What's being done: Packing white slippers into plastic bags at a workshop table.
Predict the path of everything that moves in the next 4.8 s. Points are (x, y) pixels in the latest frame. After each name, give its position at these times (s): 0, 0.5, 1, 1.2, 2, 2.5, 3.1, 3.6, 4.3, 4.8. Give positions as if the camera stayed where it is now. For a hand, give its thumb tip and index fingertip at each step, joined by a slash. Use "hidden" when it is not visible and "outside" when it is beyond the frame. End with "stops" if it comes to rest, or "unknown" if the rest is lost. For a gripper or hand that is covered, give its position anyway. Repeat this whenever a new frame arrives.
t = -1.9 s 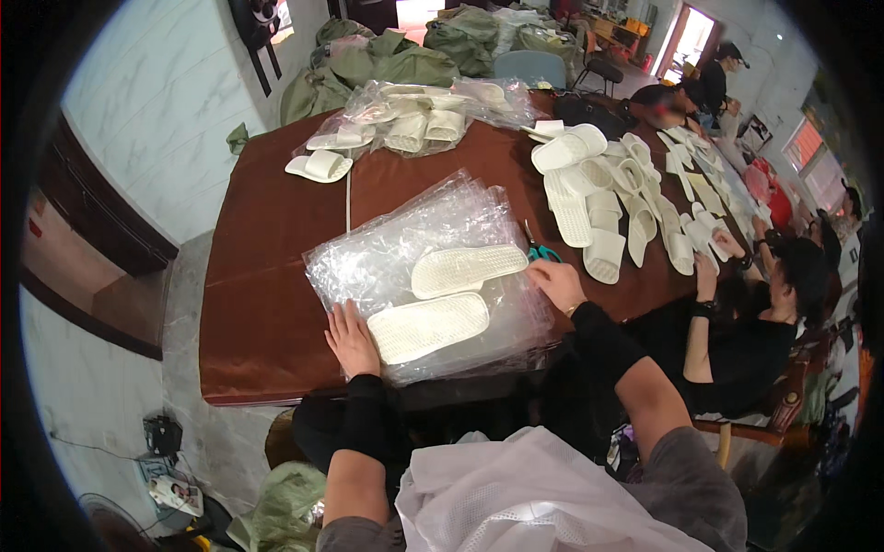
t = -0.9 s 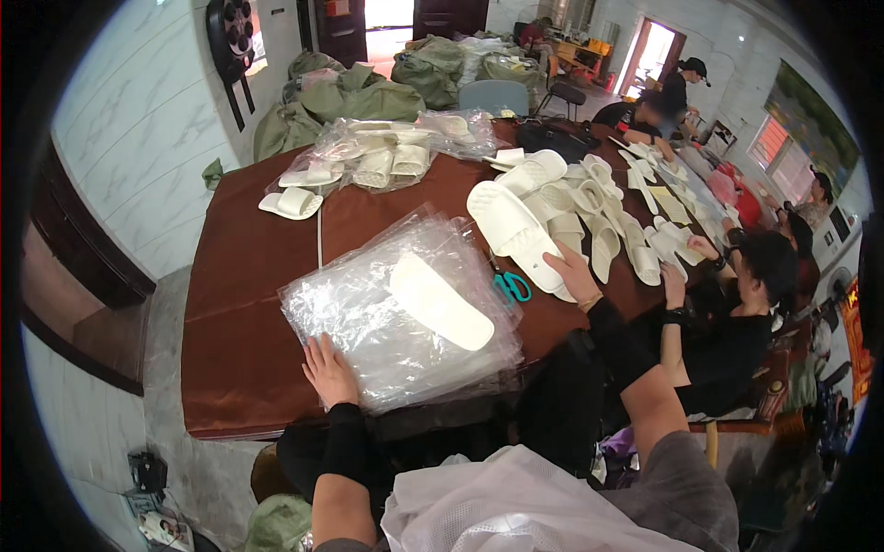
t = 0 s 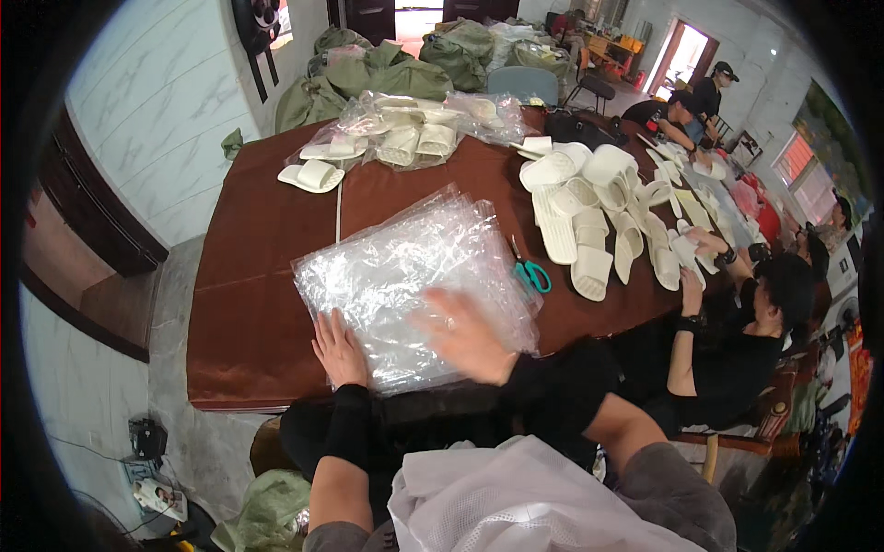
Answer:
white slipper: (312, 175) (312, 175) (312, 175) (312, 175) (312, 175) (312, 175) (312, 175) (312, 175) (302, 177) (279, 129)
right hand: (435, 341)/(414, 318) (496, 254)/(493, 248) (511, 242)/(514, 233) (422, 296)/(414, 271) (445, 310)/(431, 285) (482, 213)/(469, 213) (422, 335)/(405, 309) (426, 339)/(409, 315) (429, 342)/(411, 317) (422, 336)/(406, 311)

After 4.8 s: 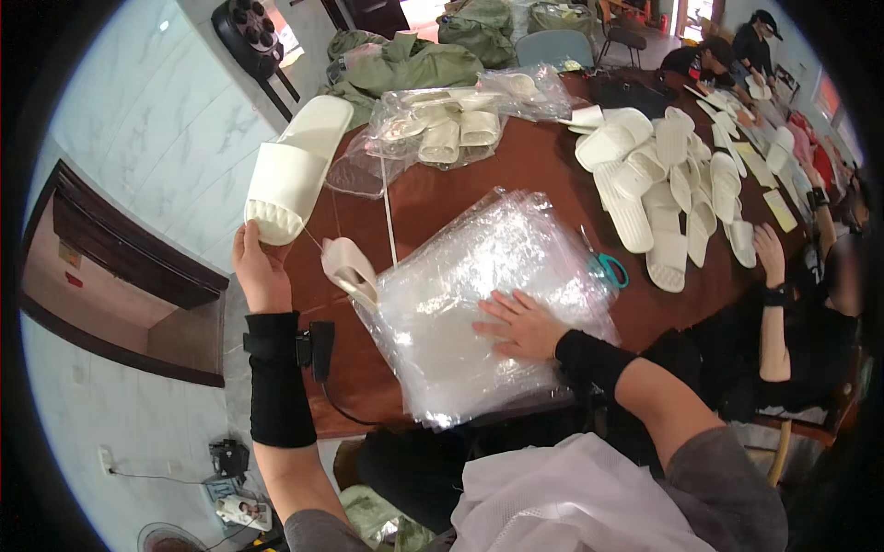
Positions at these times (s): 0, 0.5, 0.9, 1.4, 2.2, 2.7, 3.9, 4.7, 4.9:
white slipper: (294, 168) (528, 305) (528, 305) (526, 316) (526, 272) (654, 122) hidden hidden hidden
white slipper: (352, 272) (352, 272) (352, 272) (352, 272) (472, 242) (600, 136) hidden hidden hidden
pair of white slippers: (460, 135) (460, 135) (460, 135) (460, 135) (460, 135) (460, 135) (503, 169) (520, 218) (520, 218)
clear plastic bag: (459, 141) (459, 141) (459, 141) (459, 141) (459, 141) (459, 141) (488, 161) (482, 325) (482, 329)
left hand: (248, 224)/(258, 217) (388, 314)/(391, 303) (443, 344)/(428, 321) stops
right hand: (499, 348)/(479, 325) (508, 315)/(483, 315) (497, 348)/(491, 316) (550, 316)/(545, 317) (495, 269)/(495, 242) (588, 135)/(590, 120) (525, 112)/(527, 115) (522, 342)/(514, 317) (505, 377)/(494, 351)

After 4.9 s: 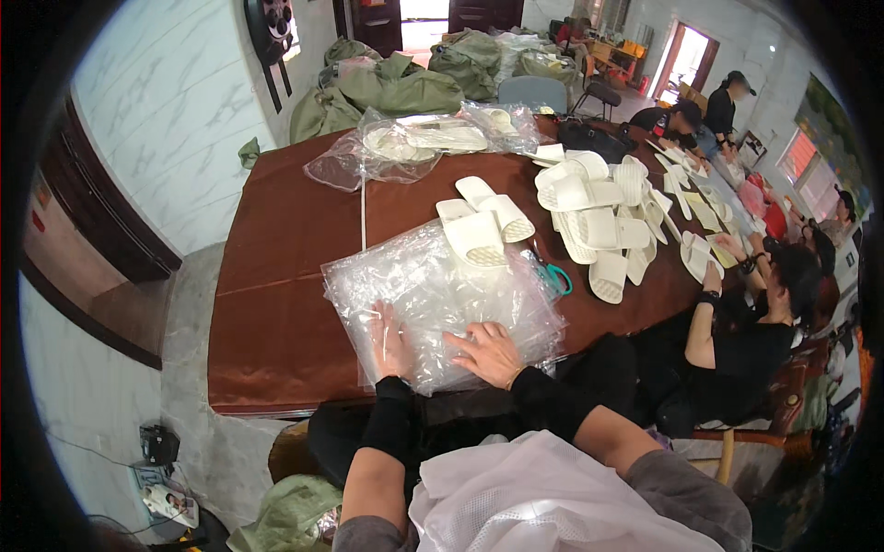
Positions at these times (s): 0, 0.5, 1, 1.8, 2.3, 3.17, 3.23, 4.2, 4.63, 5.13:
pair of white slippers: (485, 224) (485, 224) (485, 224) (481, 228) (551, 156) (522, 164) stops
pair of white slippers: (446, 135) (446, 135) (446, 135) (446, 135) (446, 135) (446, 135) (446, 135) (430, 137) (438, 173) (389, 259)
clear plastic bag: (449, 134) (449, 134) (449, 134) (449, 134) (449, 134) (449, 134) (453, 133) (439, 132) (429, 134) (414, 249)
left hand: (401, 327)/(389, 305) (355, 311)/(335, 296) (403, 330)/(384, 306) (408, 333)/(388, 309) (408, 335)/(390, 311) (419, 339)/(396, 313) (421, 337)/(398, 310) (421, 335)/(399, 313) (419, 329)/(397, 306) (415, 329)/(395, 307)
right hand: (458, 363)/(450, 336) (450, 361)/(446, 334) (452, 365)/(445, 348) (491, 219)/(480, 218) (554, 142)/(551, 130) (419, 163)/(416, 146) (431, 151)/(431, 137) (445, 137)/(445, 134) (408, 28)/(415, 29) (535, 187)/(535, 190)

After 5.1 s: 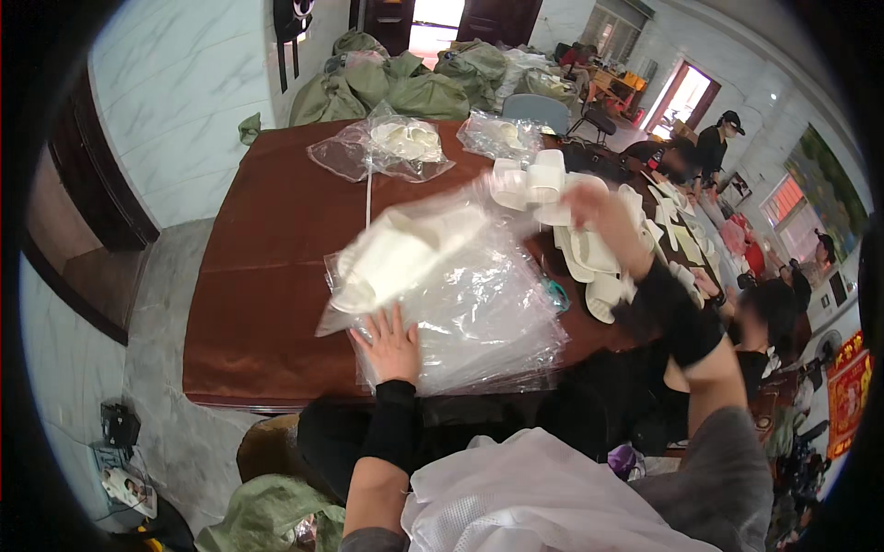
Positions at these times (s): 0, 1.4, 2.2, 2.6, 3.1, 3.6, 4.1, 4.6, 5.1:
pair of white slippers: (407, 251) (431, 291) (414, 293) (434, 317) (433, 310) (442, 314) (439, 322) (431, 317) (447, 317)
clear plastic bag: (428, 246) (460, 290) (448, 283) (459, 303) (461, 305) (460, 298) (456, 299) (470, 284) (499, 283)
left hand: (413, 328)/(395, 303) (409, 335)/(391, 307) (414, 338)/(396, 310) (395, 339)/(391, 315) (372, 342)/(366, 324) (353, 310)/(341, 289) (328, 279)/(326, 269) (356, 281)/(349, 261) (396, 311)/(381, 286)
right hand: (568, 200)/(564, 204) (530, 268)/(510, 277) (433, 290)/(420, 270) (460, 312)/(439, 296) (453, 308)/(438, 296) (461, 310)/(446, 305) (462, 316)/(448, 309) (449, 310)/(435, 300) (473, 310)/(459, 297)

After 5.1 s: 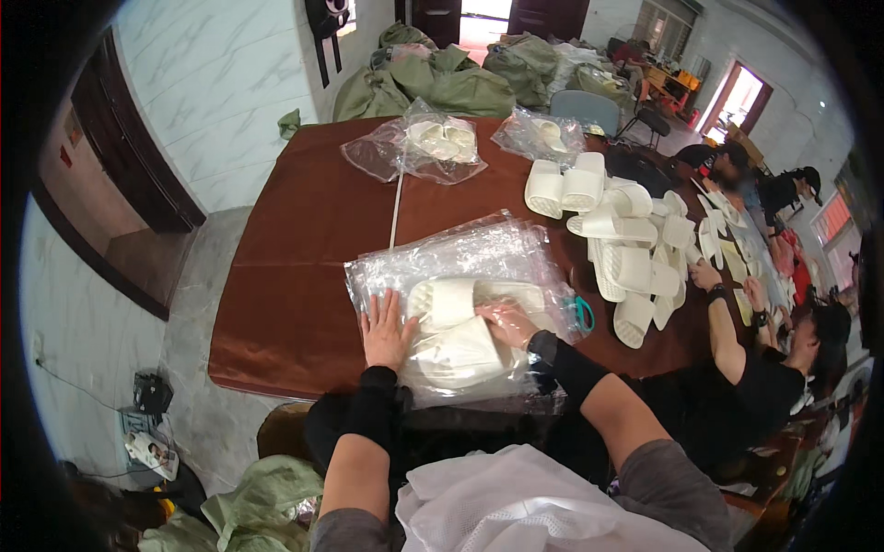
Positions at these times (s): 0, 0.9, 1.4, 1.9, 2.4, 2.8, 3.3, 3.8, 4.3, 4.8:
pair of white slippers: (463, 328) (448, 329) (533, 308) (486, 241) (510, 314) (632, 202) (634, 221) stops
left hand: (409, 319)/(397, 294) (389, 307)/(381, 287) (395, 308)/(384, 285) (386, 311)/(373, 288) (385, 312)/(372, 289) (389, 309)/(376, 285) (354, 293)/(353, 276) (406, 366)/(414, 355) (551, 400)/(555, 397) (563, 428)/(565, 426)
right hand: (490, 324)/(476, 309) (464, 317)/(454, 312) (549, 297)/(542, 289) (530, 277)/(540, 250) (522, 302)/(528, 300) (623, 202)/(631, 195) (477, 376)/(470, 349) (568, 521)/(568, 527) outside outside

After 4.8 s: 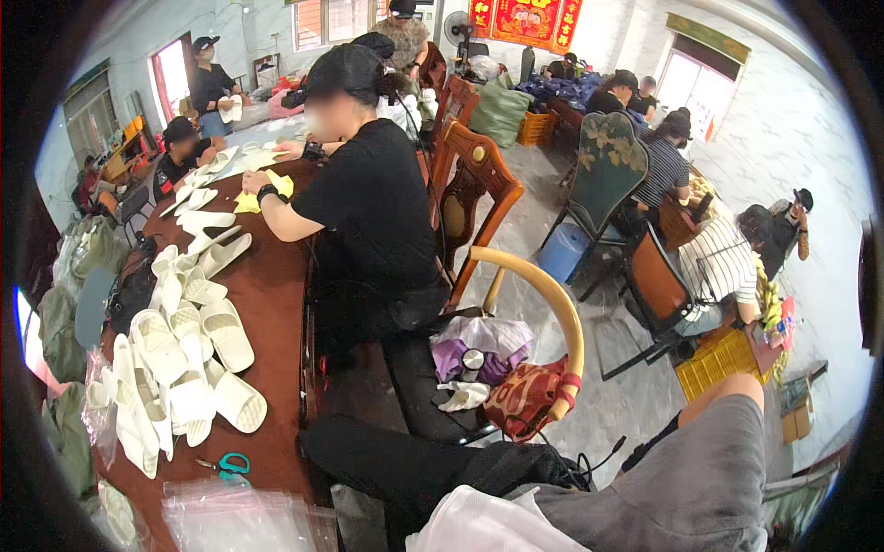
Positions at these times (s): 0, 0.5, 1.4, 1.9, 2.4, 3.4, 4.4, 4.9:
stack of clear plastic bags: (249, 519) (249, 519) (249, 519) (249, 519) (263, 550) (263, 547) outside outside
left hand: (341, 532)/(343, 518) outside/(359, 551) outside outside outside outside outside outside
right hand: (623, 452)/(627, 453) (628, 464)/(633, 462) (568, 426)/(573, 425) (487, 434)/(492, 428) (340, 498)/(291, 511) (294, 549)/(262, 543) outside outside

